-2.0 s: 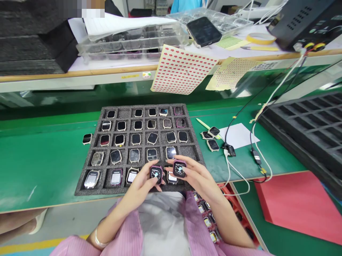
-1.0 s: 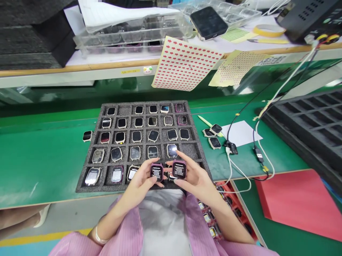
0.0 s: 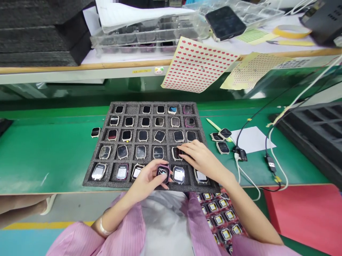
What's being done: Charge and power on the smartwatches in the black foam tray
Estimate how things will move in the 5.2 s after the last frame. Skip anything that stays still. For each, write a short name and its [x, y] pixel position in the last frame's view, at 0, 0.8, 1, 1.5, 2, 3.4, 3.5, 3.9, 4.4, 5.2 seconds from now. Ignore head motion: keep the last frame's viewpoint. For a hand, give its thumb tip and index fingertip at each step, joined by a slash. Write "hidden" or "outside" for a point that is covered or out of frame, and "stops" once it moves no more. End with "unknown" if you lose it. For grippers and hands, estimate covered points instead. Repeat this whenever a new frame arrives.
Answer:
purple smartwatch: [163, 174] [159, 169] [158, 171] [157, 175] [155, 177] [152, 171] [151, 172] [154, 175] [158, 172] [159, 173]
silver smartwatch: [177, 153] [181, 158] [182, 162] [180, 169] [182, 172] [183, 171] [184, 173] [183, 176] [180, 170] [181, 172]
left hand: [168, 174]/[169, 162] [167, 174]/[164, 158] [167, 176]/[164, 159] [166, 179]/[165, 164] [162, 180]/[163, 168] [159, 174]/[157, 160] [159, 174]/[157, 162] [161, 178]/[161, 165] [157, 174]/[160, 158] [161, 175]/[163, 160]
right hand: [182, 156]/[176, 151] [187, 158]/[178, 144] [187, 166]/[179, 150] [185, 172]/[175, 156] [185, 176]/[178, 159] [185, 174]/[179, 157] [186, 175]/[179, 159] [185, 178]/[177, 161] [183, 172]/[178, 153] [182, 171]/[178, 155]

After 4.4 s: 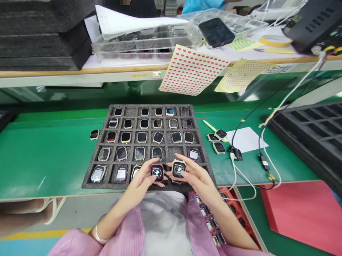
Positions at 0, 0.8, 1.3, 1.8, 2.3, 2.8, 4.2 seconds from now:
purple smartwatch: [157, 172] [158, 173] [157, 175] [162, 175] [161, 185] stops
silver smartwatch: [178, 169] [179, 171] [183, 171] [186, 163] [184, 129] [181, 138] [163, 143]
silver smartwatch: [157, 153] [157, 153] [157, 153] [157, 153] [159, 156] [164, 165] [147, 144]
black foam tray: [150, 145] [150, 145] [150, 145] [150, 145] [150, 143] [150, 153] [150, 152]
left hand: [156, 174]/[159, 158] [160, 174]/[161, 161] [161, 172]/[162, 162] [168, 189]/[165, 162] [162, 155]/[158, 151] [167, 170]/[167, 162] [153, 149]/[156, 135]
right hand: [181, 171]/[176, 153] [180, 170]/[176, 154] [189, 167]/[182, 153] [192, 161]/[184, 148] [185, 128]/[182, 122] [182, 138]/[177, 130] [166, 144]/[159, 134]

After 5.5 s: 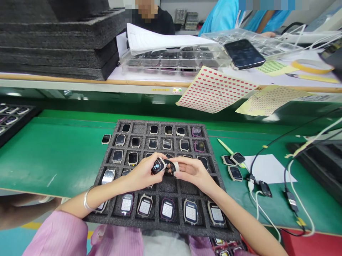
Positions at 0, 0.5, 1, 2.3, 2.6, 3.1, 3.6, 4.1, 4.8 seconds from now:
silver smartwatch: [173, 169] [175, 165] [178, 165] [178, 165] [178, 167] [191, 180] [189, 181] hidden hidden
silver smartwatch: [158, 166] [157, 164] [156, 163] [159, 165] [160, 166] [163, 172] [168, 177] [165, 179] [161, 182]
silver smartwatch: [148, 184] [148, 184] [148, 184] [148, 184] [148, 184] [148, 184] [146, 182] [144, 180] [148, 168]
silver smartwatch: [126, 173] [126, 173] [126, 173] [126, 173] [126, 173] [126, 173] [126, 173] [126, 167] [125, 158]
left hand: [162, 171]/[168, 159] [161, 170]/[166, 159] [161, 169]/[165, 156] [163, 168]/[166, 157] [164, 169]/[166, 157] [169, 172]/[168, 165] [171, 192]/[173, 168] [137, 177]/[133, 175] [126, 159]/[132, 151]
right hand: [175, 176]/[169, 161] [176, 173]/[171, 158] [179, 172]/[174, 157] [178, 163]/[174, 150] [178, 179]/[174, 151] [192, 190]/[184, 168] [190, 180]/[182, 168] [147, 180]/[146, 180] [145, 161]/[143, 157]

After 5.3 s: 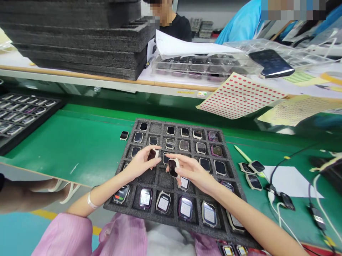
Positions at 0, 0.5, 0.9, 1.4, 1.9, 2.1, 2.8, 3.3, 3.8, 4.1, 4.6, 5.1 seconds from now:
silver smartwatch: [173, 167] [173, 166] [171, 168] [171, 169] [171, 168] [172, 168] [174, 166] [178, 166] [171, 167] [173, 169] [173, 168] [167, 173]
silver smartwatch: [153, 155] [154, 160] [154, 162] [154, 163] [154, 162] [154, 163] [152, 161] [152, 159] [153, 161] [153, 163] [153, 165] [151, 166]
left hand: [161, 159]/[162, 148] [160, 165]/[161, 149] [159, 167]/[162, 156] [159, 168]/[163, 157] [160, 167]/[163, 154] [158, 168]/[163, 156] [157, 166]/[161, 154] [157, 165]/[161, 152] [158, 167]/[160, 153] [154, 165]/[159, 154] stops
right hand: [175, 168]/[166, 154] [176, 169]/[167, 155] [173, 170]/[165, 158] [172, 171]/[164, 158] [172, 173]/[166, 159] [173, 173]/[166, 160] [175, 170]/[167, 157] [179, 171]/[172, 156] [174, 168]/[165, 157] [175, 165]/[166, 155] [172, 168]/[166, 155] [168, 182]/[160, 163]

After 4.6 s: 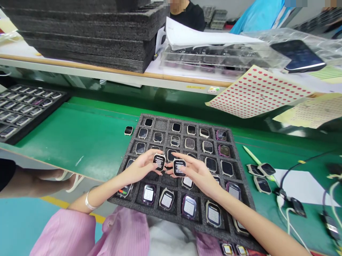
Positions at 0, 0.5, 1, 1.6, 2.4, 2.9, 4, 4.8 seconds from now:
silver smartwatch: [180, 167] [173, 171] stops
silver smartwatch: [159, 162] [156, 164] [154, 164] [154, 168] [148, 168] stops
silver smartwatch: [140, 148] [140, 148] [140, 148] [140, 148] [153, 141] [150, 144] [150, 152] [150, 152]
silver smartwatch: [130, 164] [130, 164] [130, 164] [130, 164] [135, 163] [129, 156] [133, 160] [131, 159]
left hand: [160, 164]/[165, 153] [159, 165]/[163, 154] [160, 164]/[162, 156] [158, 177]/[160, 160] [137, 166]/[136, 163] [133, 150]/[140, 147] [141, 164]/[144, 153] [139, 163]/[142, 152]
right hand: [178, 166]/[172, 153] [173, 181]/[166, 161] [174, 173]/[168, 159] [145, 145]/[142, 146] [146, 133]/[147, 136] [150, 144]/[143, 136] [150, 153]/[144, 145] [150, 154]/[144, 145]

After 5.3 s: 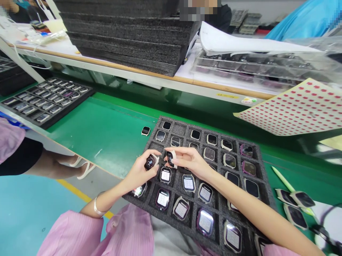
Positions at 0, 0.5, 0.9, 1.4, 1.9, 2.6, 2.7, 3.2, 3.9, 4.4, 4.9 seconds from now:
silver smartwatch: [172, 159] [170, 158] [171, 158] [171, 154] [173, 156] [171, 157] [172, 158] [184, 157] [184, 160] stops
right hand: [172, 162]/[165, 149] [171, 162]/[165, 150] [173, 163]/[166, 150] [174, 157]/[167, 145] [174, 156]/[167, 144] [173, 156]/[167, 143] [175, 155]/[168, 142] [188, 157]/[181, 147] [187, 161]/[179, 151] stops

